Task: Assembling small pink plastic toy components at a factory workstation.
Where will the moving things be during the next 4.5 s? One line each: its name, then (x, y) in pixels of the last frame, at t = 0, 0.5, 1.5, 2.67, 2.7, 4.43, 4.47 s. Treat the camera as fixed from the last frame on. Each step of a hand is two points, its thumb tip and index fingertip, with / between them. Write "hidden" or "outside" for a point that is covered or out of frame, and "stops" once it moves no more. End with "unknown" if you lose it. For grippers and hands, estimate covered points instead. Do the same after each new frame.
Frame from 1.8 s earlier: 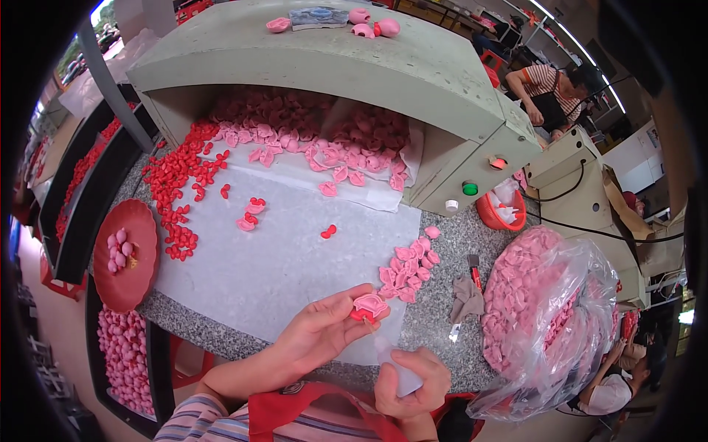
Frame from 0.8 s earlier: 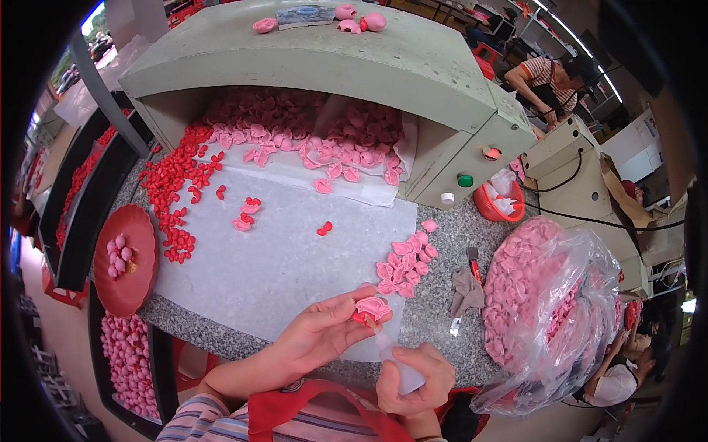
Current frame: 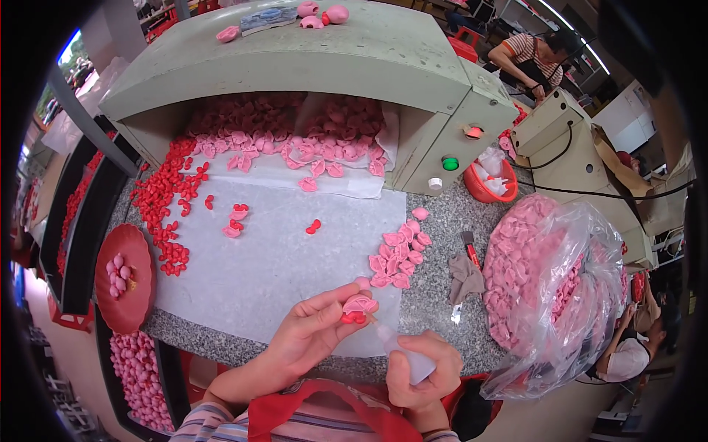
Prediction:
pink toy half with red feet: (357, 308) (353, 310) (348, 304) stops
translucent glue bottle: (410, 360) (414, 360) (413, 357) (412, 360) (412, 360) (389, 368) (389, 368)
left hand: (337, 306)/(360, 285) (333, 306)/(352, 286) (327, 301)/(345, 282) (328, 299)/(345, 279) stops
right hand: (393, 350)/(407, 339) (398, 349)/(411, 337) (397, 343)/(409, 333) (395, 353)/(412, 339) (395, 354)/(411, 339) (375, 359)/(385, 348) unknown

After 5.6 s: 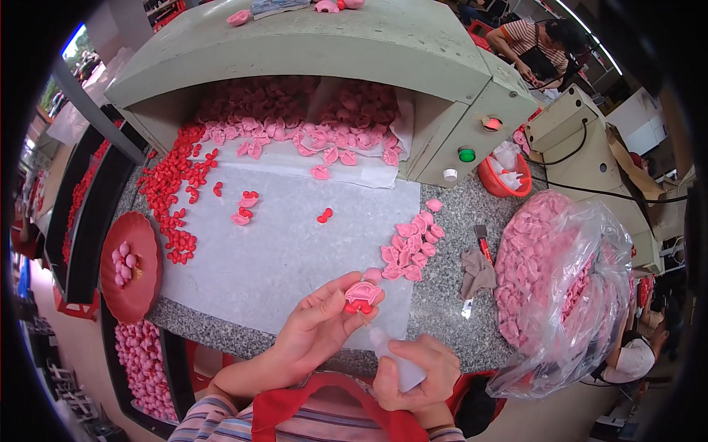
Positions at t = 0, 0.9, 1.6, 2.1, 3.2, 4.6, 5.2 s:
pink toy half with red feet: (362, 296) (343, 283) (348, 290) (367, 302) (376, 324) (364, 322) (367, 331)
translucent glue bottle: (399, 365) (448, 298) (437, 301) (421, 332) (411, 357) (388, 366) (407, 352)
pink plastic shell half: hidden hidden (405, 301) (393, 309) (383, 324) (372, 320) (373, 333)
left hand: (338, 291)/(362, 274) (323, 277)/(338, 263) (328, 281)/(346, 274) (346, 292)/(368, 284) (363, 327)/(378, 306) (365, 333)/(375, 304) (353, 336)/(364, 317)
right hand: (385, 353)/(397, 339) (441, 304)/(444, 292) (413, 302)/(421, 300) (394, 319)/(405, 303) (380, 336)/(393, 321) (369, 338)/(381, 325) (361, 350)/(380, 323)

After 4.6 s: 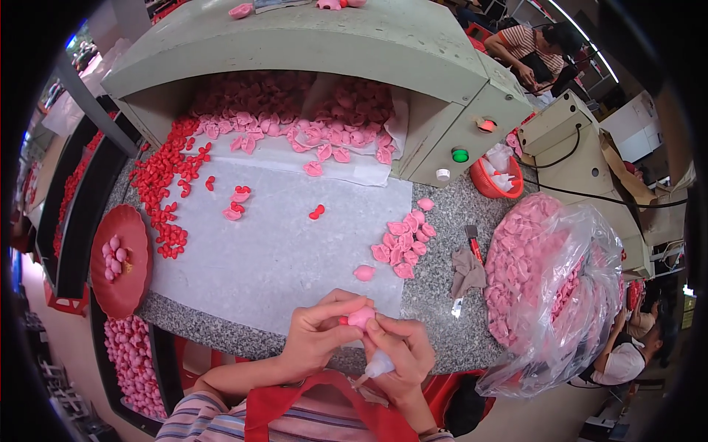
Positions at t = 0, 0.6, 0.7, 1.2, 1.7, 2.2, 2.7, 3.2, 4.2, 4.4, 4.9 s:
pink toy half with red feet: (355, 319) (359, 328) (358, 327) (353, 311) (351, 308) (350, 313) (349, 312) (360, 306) (343, 298) (302, 292) (348, 287)
translucent glue bottle: (379, 364) (398, 349) (397, 349) (395, 318) (380, 336) (374, 344) (378, 342) (463, 300) (462, 307) (465, 313) (392, 317)
pink plastic shell half: (363, 317) (364, 330) (363, 330) (357, 310) (344, 304) (343, 311) (343, 310) (354, 307) (337, 300) (297, 294) (342, 289)
gray cloth rag: (467, 272) (467, 272) (467, 272) (467, 272) (467, 272) (467, 272) (467, 272) (468, 274) (359, 299) stops
thin metal blade: (457, 307) (457, 307) (457, 307) (457, 307) (457, 307) (457, 307) (457, 307) (454, 300) (450, 288) (444, 293) (364, 312)
left hand: (356, 330)/(366, 301) (344, 333)/(355, 314) (343, 332)/(354, 312) (358, 325)/(358, 276) (344, 316)/(358, 292) (344, 325)/(357, 300) (349, 325)/(356, 303) (347, 306)/(361, 301) (327, 296)/(348, 292) (291, 293)/(308, 286) (334, 283)/(347, 279)
right hand: (360, 335)/(372, 322) (352, 348)/(371, 320) (351, 345)/(370, 318) (352, 327)/(362, 300) (352, 326)/(368, 309) (352, 330)/(364, 316) (350, 329)/(363, 312) (458, 297)/(465, 294) (452, 305)/(464, 300) (448, 311)/(453, 312) (369, 322)/(372, 309)

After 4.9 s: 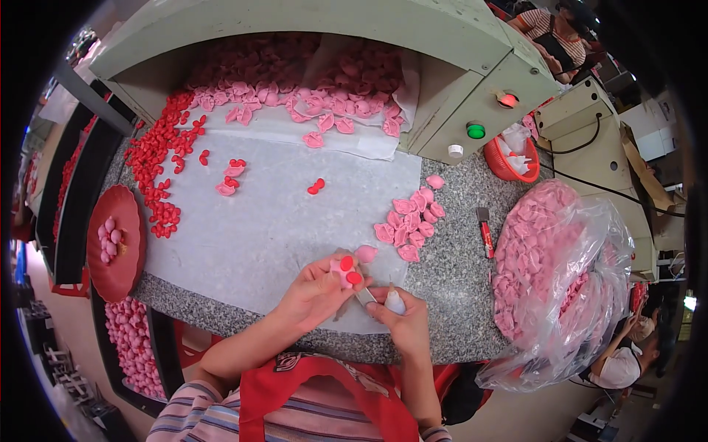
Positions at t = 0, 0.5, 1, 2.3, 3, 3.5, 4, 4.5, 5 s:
pink toy half with red feet: (347, 271) (324, 296) (327, 304) (371, 315) (368, 278) hidden hidden hidden hidden
translucent glue bottle: (395, 303) (410, 325) (414, 332) (408, 329) (405, 317) hidden hidden hidden hidden
pink plastic shell half: (341, 273) (323, 296) (324, 304) (363, 314) (368, 287) hidden hidden hidden hidden
gray cloth rag: (345, 290) (358, 294) (361, 295) (373, 240) (373, 240) hidden hidden hidden hidden
thin metal blade: (365, 296) (370, 313) (382, 305) (467, 276) stops
left hand: (331, 267)/(347, 261) (315, 300)/(344, 288) (317, 297)/(346, 295) (368, 344)/(383, 305) (361, 291)/(376, 265) (374, 275)/(379, 273) (381, 272)/(383, 256) unknown
right hand: (370, 307)/(374, 293) (380, 324)/(386, 312) (417, 330)/(401, 306) (369, 324)/(384, 312) (370, 304)/(390, 286) (388, 297)/(397, 289) (417, 293)/(419, 286) stops

